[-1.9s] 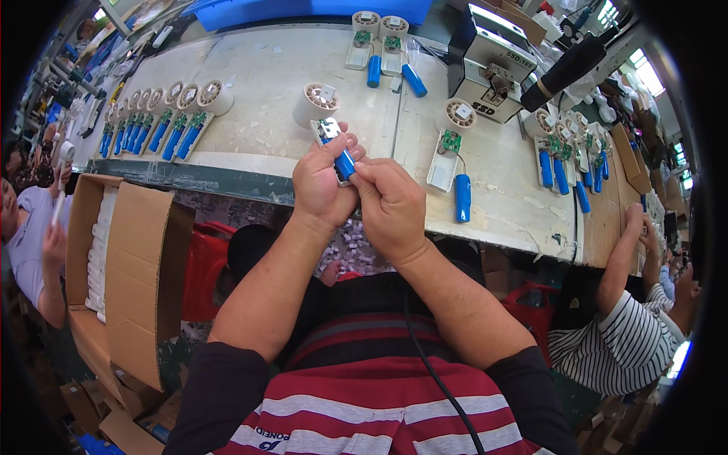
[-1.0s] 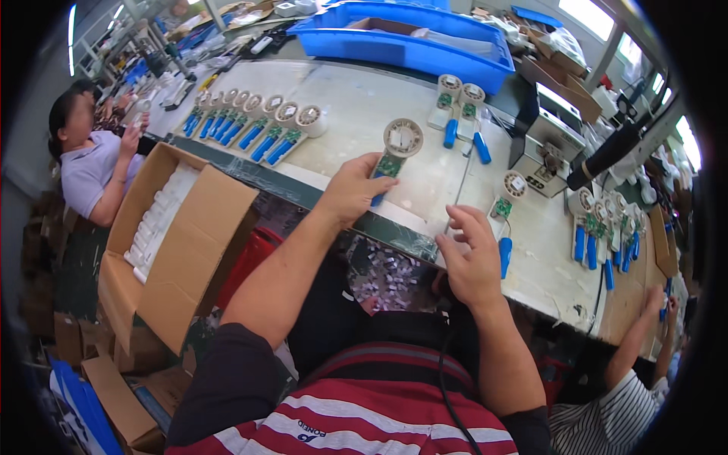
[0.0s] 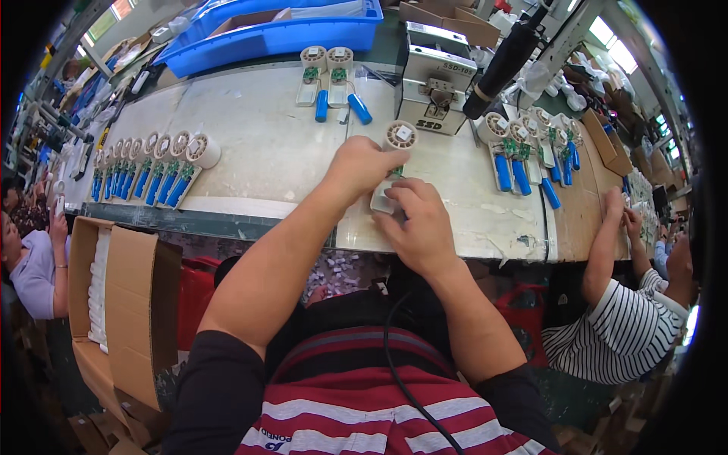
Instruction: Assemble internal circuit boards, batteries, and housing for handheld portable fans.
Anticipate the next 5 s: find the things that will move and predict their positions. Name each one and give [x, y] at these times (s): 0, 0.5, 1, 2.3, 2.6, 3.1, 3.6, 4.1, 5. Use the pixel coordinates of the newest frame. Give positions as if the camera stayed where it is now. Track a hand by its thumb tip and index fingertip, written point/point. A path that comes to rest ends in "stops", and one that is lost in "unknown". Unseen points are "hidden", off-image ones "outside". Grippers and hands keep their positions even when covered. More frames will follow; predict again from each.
white handheld fan with blue battery: [394, 163] [401, 166] [337, 165] [320, 163] [317, 163] [319, 165] [318, 168] [310, 165] [307, 172]
left hand: [392, 153]/[375, 156] [402, 162]/[398, 173] [313, 148]/[349, 164] [286, 144]/[332, 161] [285, 141]/[329, 159] [288, 144]/[334, 163] [289, 155]/[331, 164] [331, 176]/[326, 159] [329, 180]/[326, 167]
right hand: [387, 211]/[392, 202] [393, 221]/[390, 216] [364, 222]/[359, 213] [339, 261]/[349, 255] [368, 217]/[372, 204] [345, 226]/[351, 210] [333, 216]/[342, 204] [347, 218]/[346, 206] [341, 227]/[333, 218]

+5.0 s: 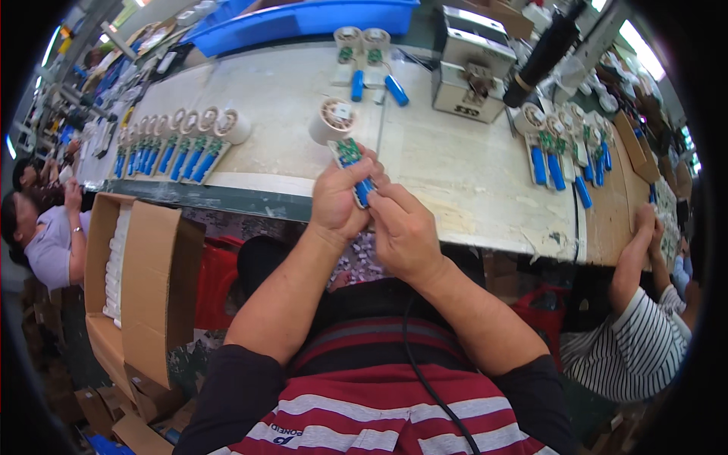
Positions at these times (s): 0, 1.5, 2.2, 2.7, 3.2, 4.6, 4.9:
white handheld fan with blue battery: [346, 150] [238, 151] stops
white handheld fan with blue battery: [345, 55] [350, 54] [327, 123] [335, 135] stops
left hand: [367, 161]/[364, 147] [342, 74]/[342, 77] [331, 144]/[346, 120] [311, 127]/[356, 125] stops
right hand: [377, 209]/[370, 200] [372, 146]/[372, 138] [364, 165]/[366, 157] [352, 182]/[351, 175] [353, 187]/[352, 184] [353, 169]/[355, 168] [352, 173]/[353, 170]

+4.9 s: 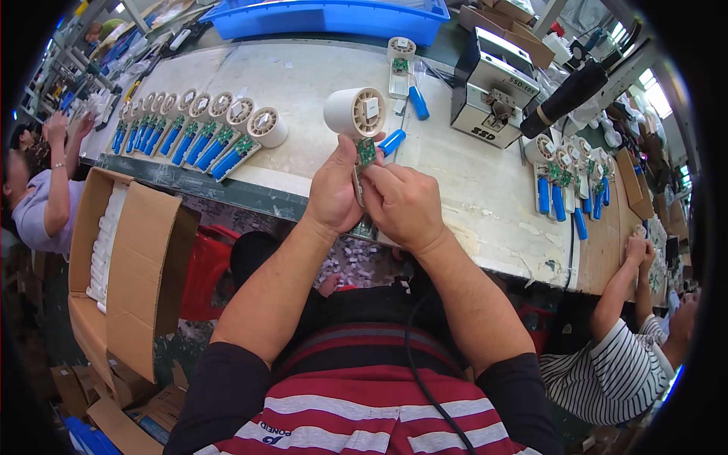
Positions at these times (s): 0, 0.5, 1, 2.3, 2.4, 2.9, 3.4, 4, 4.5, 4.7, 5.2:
white handheld fan with blue battery: [363, 148] [359, 145] [359, 156] [359, 144] [357, 144] [354, 147] [346, 150] [352, 153] [351, 152] [354, 154] [359, 160]
left hand: [331, 134]/[377, 134] [328, 132]/[375, 134] [330, 130]/[380, 146] [326, 127]/[371, 135] [327, 128]/[372, 135] [324, 135]/[369, 140] [316, 138]/[365, 142] [318, 139]/[371, 135] [314, 136]/[372, 135] [320, 139]/[377, 137] [332, 152]/[380, 146]
right hand: [366, 180]/[368, 178] [368, 192]/[372, 192] [405, 164]/[393, 145] [376, 202]/[377, 176] [375, 201]/[376, 174] [368, 196]/[371, 180] [364, 218]/[364, 191] [378, 209]/[380, 179] [383, 228]/[369, 197] [377, 237]/[361, 188] [386, 234]/[366, 193]

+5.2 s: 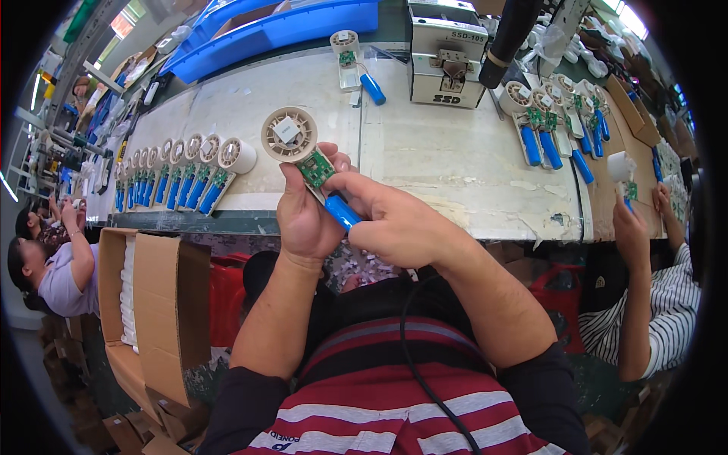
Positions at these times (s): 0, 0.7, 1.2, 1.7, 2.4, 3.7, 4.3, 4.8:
white handheld fan with blue battery: [312, 165] [308, 173] [306, 178] [306, 180] [308, 172] [314, 175] stops
left hand: [283, 165]/[330, 146] [326, 202]/[328, 152] [325, 210]/[322, 156] [327, 203]/[320, 159] [323, 194]/[328, 155] [343, 195]/[334, 156] [345, 204]/[332, 161] [343, 203]/[330, 156]
right hand: [355, 229]/[330, 193] [362, 215]/[360, 194] [356, 215]/[356, 202] [349, 229]/[345, 194] [359, 217]/[356, 210] [357, 201]/[348, 187] [351, 209]/[338, 186] [358, 194]/[349, 184]

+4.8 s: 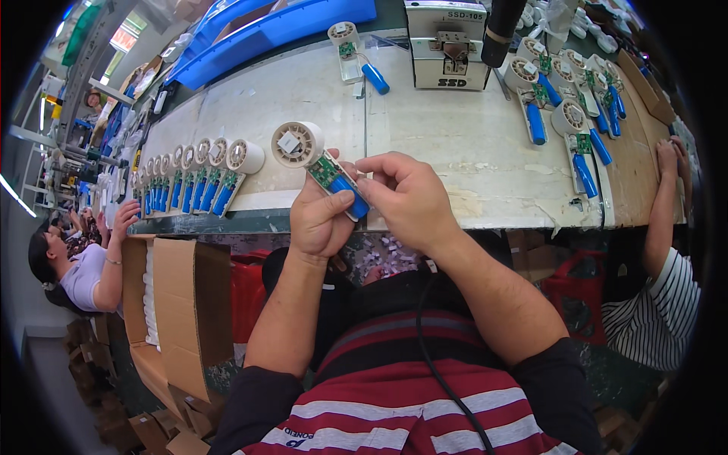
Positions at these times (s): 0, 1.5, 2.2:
white handheld fan with blue battery: [321, 171] [217, 81] [171, 143]
left hand: [350, 197]/[335, 150] [238, 82]/[221, 85] [176, 142]/[173, 143]
right hand: [364, 187]/[355, 177] [394, 176]/[396, 175] [389, 187]/[389, 182]

